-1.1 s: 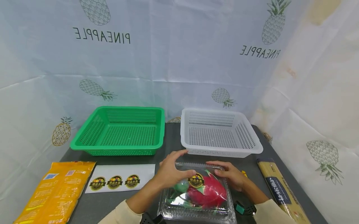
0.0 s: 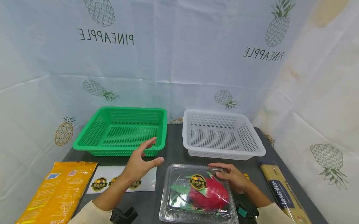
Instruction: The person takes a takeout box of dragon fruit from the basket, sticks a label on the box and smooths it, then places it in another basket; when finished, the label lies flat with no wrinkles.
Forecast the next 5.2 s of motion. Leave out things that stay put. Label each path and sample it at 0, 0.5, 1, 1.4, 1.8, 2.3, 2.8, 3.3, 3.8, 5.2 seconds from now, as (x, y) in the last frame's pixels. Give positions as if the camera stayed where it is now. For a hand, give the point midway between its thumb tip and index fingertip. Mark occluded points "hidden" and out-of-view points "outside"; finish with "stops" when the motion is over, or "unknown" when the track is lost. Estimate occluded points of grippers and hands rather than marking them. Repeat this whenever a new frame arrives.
clear plastic takeout box of dragon fruit: (199, 193) (199, 193) (199, 193) (199, 193) (199, 193) (199, 193) (199, 193) (198, 192) (197, 189) (180, 147)
left hand: (158, 149) (142, 144) (129, 141) (117, 137) (108, 134) (96, 131) (89, 131) (86, 136) unknown
right hand: (213, 171) (213, 171) (213, 171) (214, 172) (214, 171) (214, 171) (214, 172) (214, 171) (214, 165) (199, 124)

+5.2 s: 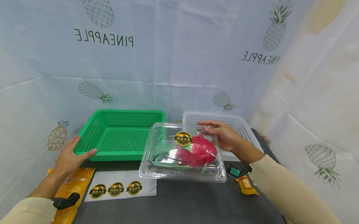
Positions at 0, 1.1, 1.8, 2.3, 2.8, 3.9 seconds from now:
clear plastic takeout box of dragon fruit: (183, 151) (150, 132) (139, 129) (134, 129) (127, 135) (120, 137)
right hand: (201, 127) (166, 110) (155, 110) (148, 111) (140, 118) (134, 120)

